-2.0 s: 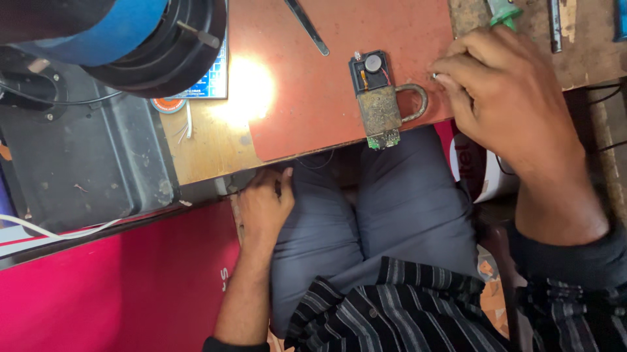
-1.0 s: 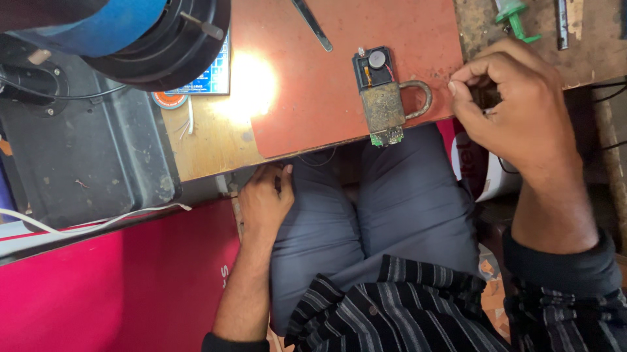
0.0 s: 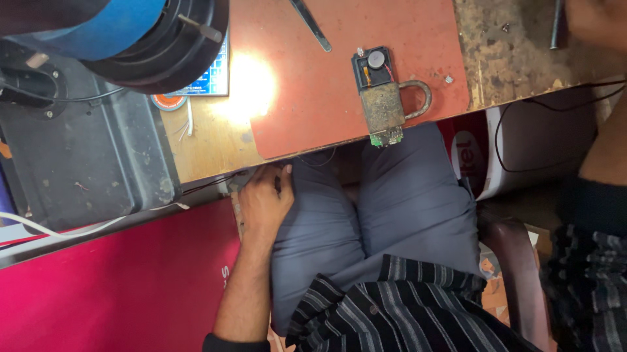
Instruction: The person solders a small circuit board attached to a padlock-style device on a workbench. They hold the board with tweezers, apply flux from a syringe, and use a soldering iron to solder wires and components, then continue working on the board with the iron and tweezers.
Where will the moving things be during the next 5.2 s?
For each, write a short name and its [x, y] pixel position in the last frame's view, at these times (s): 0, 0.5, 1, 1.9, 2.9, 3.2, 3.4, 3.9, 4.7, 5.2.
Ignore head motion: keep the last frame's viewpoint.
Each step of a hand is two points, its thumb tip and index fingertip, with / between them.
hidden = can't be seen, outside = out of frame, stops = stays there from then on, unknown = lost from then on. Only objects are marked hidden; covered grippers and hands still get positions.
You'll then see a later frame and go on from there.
small silver connector: [449, 80] [449, 80] [449, 80] [449, 80] [449, 80] [449, 80] [449, 80] [424, 130] [390, 146] [392, 147]
flux syringe with green plunger: [524, 70] [533, 123] [514, 130] [502, 135] [605, 35] hidden hidden hidden hidden hidden
left hand: [287, 167]/[282, 174] [289, 168]/[283, 177] [354, 171]/[340, 169] [374, 145]/[359, 143] [381, 154]/[369, 150] [393, 164]/[382, 159] [391, 158]/[379, 153] [373, 153]/[361, 148] [365, 157]/[352, 153] [365, 157]/[353, 152]
right hand: [556, 8]/[539, 6] [624, 109]/[507, 143] [600, 128]/[479, 154] [569, 117]/[463, 162] [570, 62]/[553, 69] [539, 39]/[541, 23] [490, 100]/[487, 83] [429, 141]/[440, 133] [396, 168]/[390, 156] [391, 165]/[393, 156]

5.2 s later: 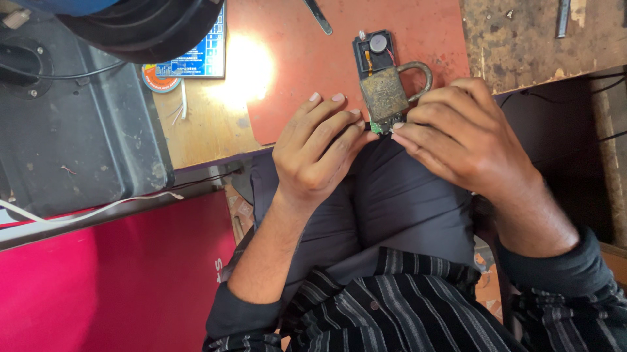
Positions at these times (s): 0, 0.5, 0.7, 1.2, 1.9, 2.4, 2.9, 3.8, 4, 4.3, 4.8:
hot air soldering gun: hidden hidden hidden hidden hidden hidden hidden outside outside outside [444, 320]
right hand: [397, 139]/[400, 128] [397, 140]/[401, 129] [392, 142]/[400, 129] [455, 191]/[464, 181] [493, 182]/[498, 173] [501, 160]/[506, 157] [503, 220]/[513, 215] outside/[342, 337] [360, 335]/[332, 324] [343, 308]/[319, 294] [370, 315]/[353, 298]

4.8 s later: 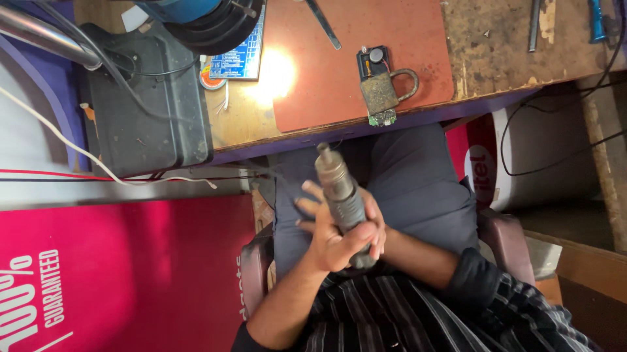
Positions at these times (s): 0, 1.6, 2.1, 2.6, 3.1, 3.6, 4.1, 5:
hot air soldering gun: [344, 203] [326, 181] [320, 174] [337, 170] [358, 152] [372, 119] [376, 115] [369, 118]
black metal tweezers: [322, 22] hidden [308, 6] [372, 5] [435, 5] [503, 97] [484, 115] [466, 119]
left hand: [362, 228]/[372, 207] [353, 184]/[337, 169] [343, 179]/[330, 164] [355, 176]/[343, 160] [372, 153]/[364, 140] [377, 124]/[369, 103] [382, 122]/[371, 102] [375, 125]/[363, 107]

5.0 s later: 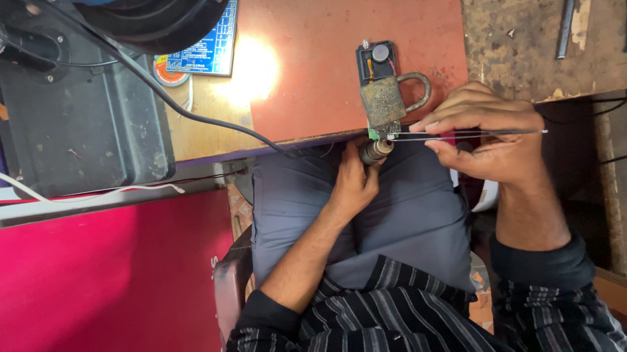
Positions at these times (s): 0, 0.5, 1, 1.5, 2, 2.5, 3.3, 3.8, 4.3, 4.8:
black metal tweezers: [470, 134] [470, 135] [471, 135] [472, 135] [475, 135] [483, 137] [407, 142] [419, 140] [549, 149] [575, 34]
left hand: [380, 160]/[366, 138] [380, 161]/[367, 138] [379, 160]/[366, 136] [379, 159]/[366, 137] [379, 159]/[366, 136] [378, 161]/[367, 139] [369, 161]/[367, 140] [368, 158]/[360, 131] stops
right hand: [425, 144]/[432, 126] [427, 143]/[432, 128] [427, 143]/[433, 128] [428, 144]/[434, 127] [430, 144]/[437, 126] [446, 143]/[454, 128] [411, 132]/[415, 128] [425, 143]/[436, 139] [488, 174]/[502, 159] [578, 98]/[541, 68]

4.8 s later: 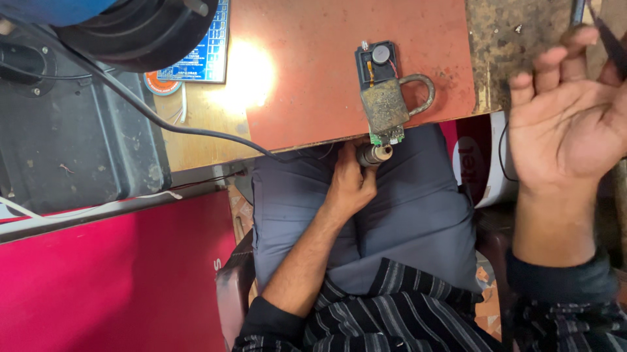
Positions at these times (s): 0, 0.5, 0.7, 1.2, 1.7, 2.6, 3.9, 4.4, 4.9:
black metal tweezers: [609, 41] [579, 80] [568, 96] [539, 133] [498, 151] [475, 147] stops
right hand: [612, 113]/[568, 78] outside/[585, 32] outside [527, 142]/[525, 96] [449, 148]/[456, 133] [428, 152]/[443, 134] stops

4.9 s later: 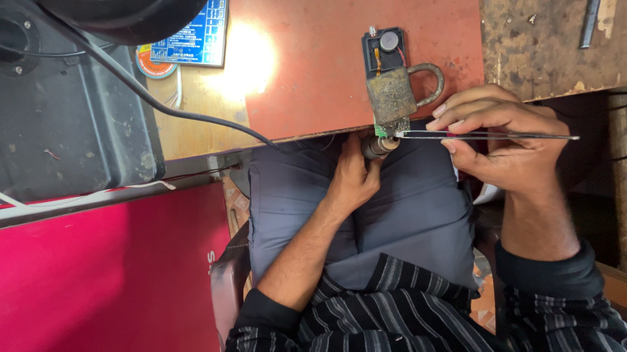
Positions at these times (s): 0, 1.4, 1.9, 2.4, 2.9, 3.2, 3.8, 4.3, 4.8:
black metal tweezers: [489, 136] [489, 142] [511, 137] [507, 120] [498, 118] [499, 117] [496, 119] [489, 116] [492, 120]
left hand: [382, 155]/[371, 127] [382, 155]/[371, 128] [388, 151]/[379, 122] [394, 139]/[383, 111] [391, 139]/[381, 117] [389, 139]/[379, 115] [389, 140]/[378, 114] stops
right hand: [441, 141]/[456, 123] [443, 146]/[459, 130] [462, 140]/[478, 124] [463, 124]/[478, 109] [457, 121]/[469, 107] [454, 123]/[468, 108] [450, 123]/[464, 108] [444, 120]/[460, 103] [447, 123]/[461, 109]

